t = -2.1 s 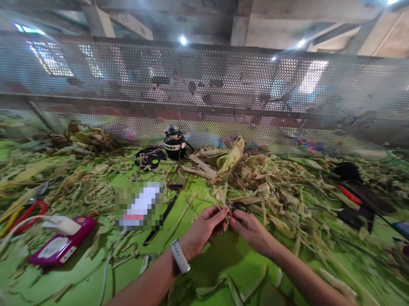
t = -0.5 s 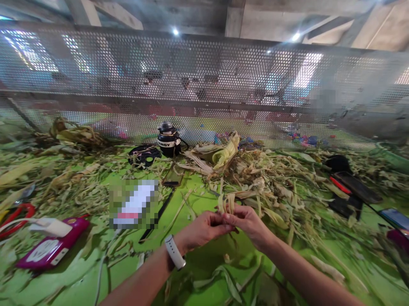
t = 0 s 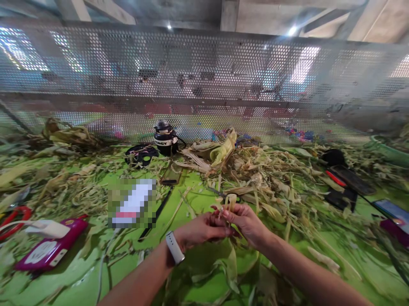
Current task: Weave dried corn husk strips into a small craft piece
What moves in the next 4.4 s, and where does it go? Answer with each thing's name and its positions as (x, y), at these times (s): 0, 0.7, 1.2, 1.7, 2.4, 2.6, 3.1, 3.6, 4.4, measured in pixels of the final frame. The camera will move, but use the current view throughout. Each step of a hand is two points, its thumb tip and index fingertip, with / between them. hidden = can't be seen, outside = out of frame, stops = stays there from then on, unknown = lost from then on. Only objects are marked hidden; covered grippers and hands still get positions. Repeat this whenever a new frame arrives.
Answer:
small woven corn husk piece: (228, 209) (223, 205) (215, 198) (220, 201) (228, 204) (224, 201) (221, 201) (224, 203) (220, 203)
left hand: (237, 232)/(230, 242) (224, 205)/(226, 207) (220, 199)/(220, 202) (228, 210)/(224, 216) (229, 214)/(229, 226) (224, 206)/(226, 218) (222, 201)/(219, 208) (222, 205)/(222, 207) (219, 199)/(216, 206)
right hand: (223, 211)/(218, 218) (236, 189)/(233, 205) (227, 206)/(229, 216) (228, 202)/(228, 211) (229, 202)/(225, 207) (231, 197)/(227, 209) (226, 202)/(224, 208) (225, 211)/(223, 211) (219, 211)/(223, 213)

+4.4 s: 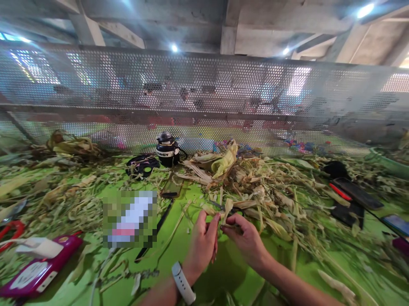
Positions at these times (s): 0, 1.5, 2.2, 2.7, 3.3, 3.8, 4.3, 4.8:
left hand: (222, 215)/(218, 222) (230, 224)/(224, 234) (220, 216)/(219, 217) (227, 227)/(223, 232) (227, 231)/(231, 236) (232, 232)/(227, 222) (229, 229)/(226, 222) (215, 216)/(211, 210)
right hand: (221, 228)/(225, 230) (230, 223)/(230, 227) (227, 225)/(227, 225) (233, 222)/(229, 224) (235, 220)/(232, 224) (233, 220)/(232, 225) (229, 219)/(230, 226) (230, 229)/(223, 228)

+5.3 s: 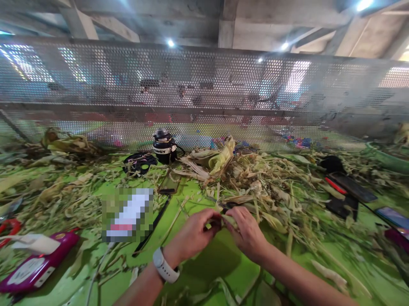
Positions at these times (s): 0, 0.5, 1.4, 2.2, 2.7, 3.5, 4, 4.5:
small woven corn husk piece: (222, 219) (223, 215) (223, 210) (213, 206) (218, 213) (215, 210) (221, 214) (222, 218)
left hand: (221, 227)/(225, 221) (221, 216)/(216, 210) (226, 217)/(225, 217) (214, 208)/(212, 210) (219, 219)/(218, 210) (216, 209)/(214, 208) (222, 215)/(219, 214) (223, 219)/(218, 213)
right hand: (227, 218)/(225, 220) (228, 215)/(228, 216) (227, 212)/(229, 216) (226, 224)/(223, 230) (228, 220)/(223, 223) (233, 207)/(233, 195) (229, 218)/(226, 217) (222, 223)/(227, 216)

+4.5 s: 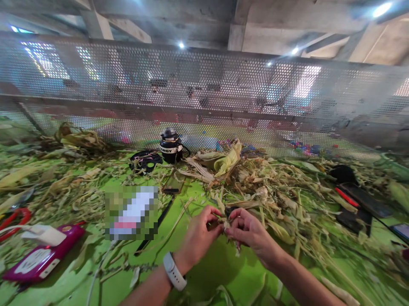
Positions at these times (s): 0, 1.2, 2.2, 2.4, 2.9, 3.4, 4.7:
small woven corn husk piece: (226, 224) (227, 225) (241, 254) (239, 247) (231, 231) (220, 215) (222, 219)
right hand: (227, 229)/(231, 222) (225, 228)/(229, 220) (231, 217)/(233, 219) (238, 208)/(233, 217) (235, 211)/(240, 223) (231, 219)/(242, 233) (216, 265)/(223, 271)

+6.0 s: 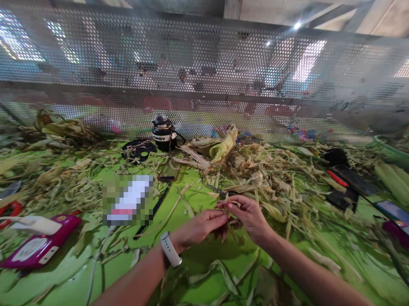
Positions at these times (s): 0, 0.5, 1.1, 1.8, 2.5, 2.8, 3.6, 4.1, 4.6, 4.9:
small woven corn husk piece: (227, 209) (222, 210) (217, 199) (217, 196) (213, 194) (211, 193) (210, 195) (210, 196) (216, 205) (215, 205)
left hand: (230, 216)/(233, 233) (228, 213)/(230, 227) (218, 198)/(225, 202) (221, 202)/(217, 211) (213, 193)/(217, 196) (214, 195)/(215, 194) (212, 193)/(212, 200) (212, 192)/(208, 191) (225, 213)/(224, 211) (222, 213)/(224, 210)
right hand: (227, 205)/(225, 205) (226, 203)/(228, 218) (239, 191)/(238, 192) (228, 199)/(231, 208) (235, 196)/(233, 197) (219, 211)/(222, 224) (228, 203)/(230, 192) (221, 209)/(221, 219) (230, 208)/(226, 209) (228, 203)/(231, 215)

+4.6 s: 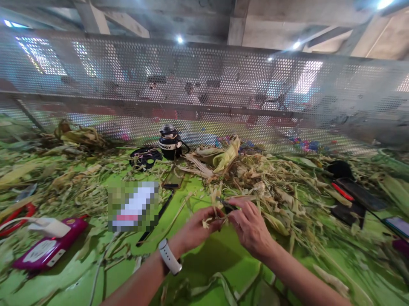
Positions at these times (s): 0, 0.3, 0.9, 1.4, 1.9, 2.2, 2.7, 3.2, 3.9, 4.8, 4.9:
small woven corn husk piece: (218, 214) (217, 214) (219, 215) (221, 214) (217, 207) (217, 207) (220, 213) (226, 210) (222, 209) stops
left hand: (227, 222)/(226, 221) (224, 222)/(226, 220) (227, 216)/(219, 199) (224, 215)/(223, 206) (215, 205)/(210, 199) (215, 205)/(213, 199) (223, 222)/(230, 215) (225, 216)/(225, 210) (221, 210)/(219, 205) (224, 215)/(225, 209) (224, 216)/(227, 208)
right hand: (232, 217)/(228, 219) (230, 213)/(232, 225) (231, 209)/(233, 221) (230, 210)/(229, 220) (222, 217)/(226, 207) (223, 220)/(220, 218) (228, 215)/(225, 216) (225, 212)/(229, 217) (225, 211)/(227, 207) (228, 221)/(223, 220) (229, 217)/(226, 218)

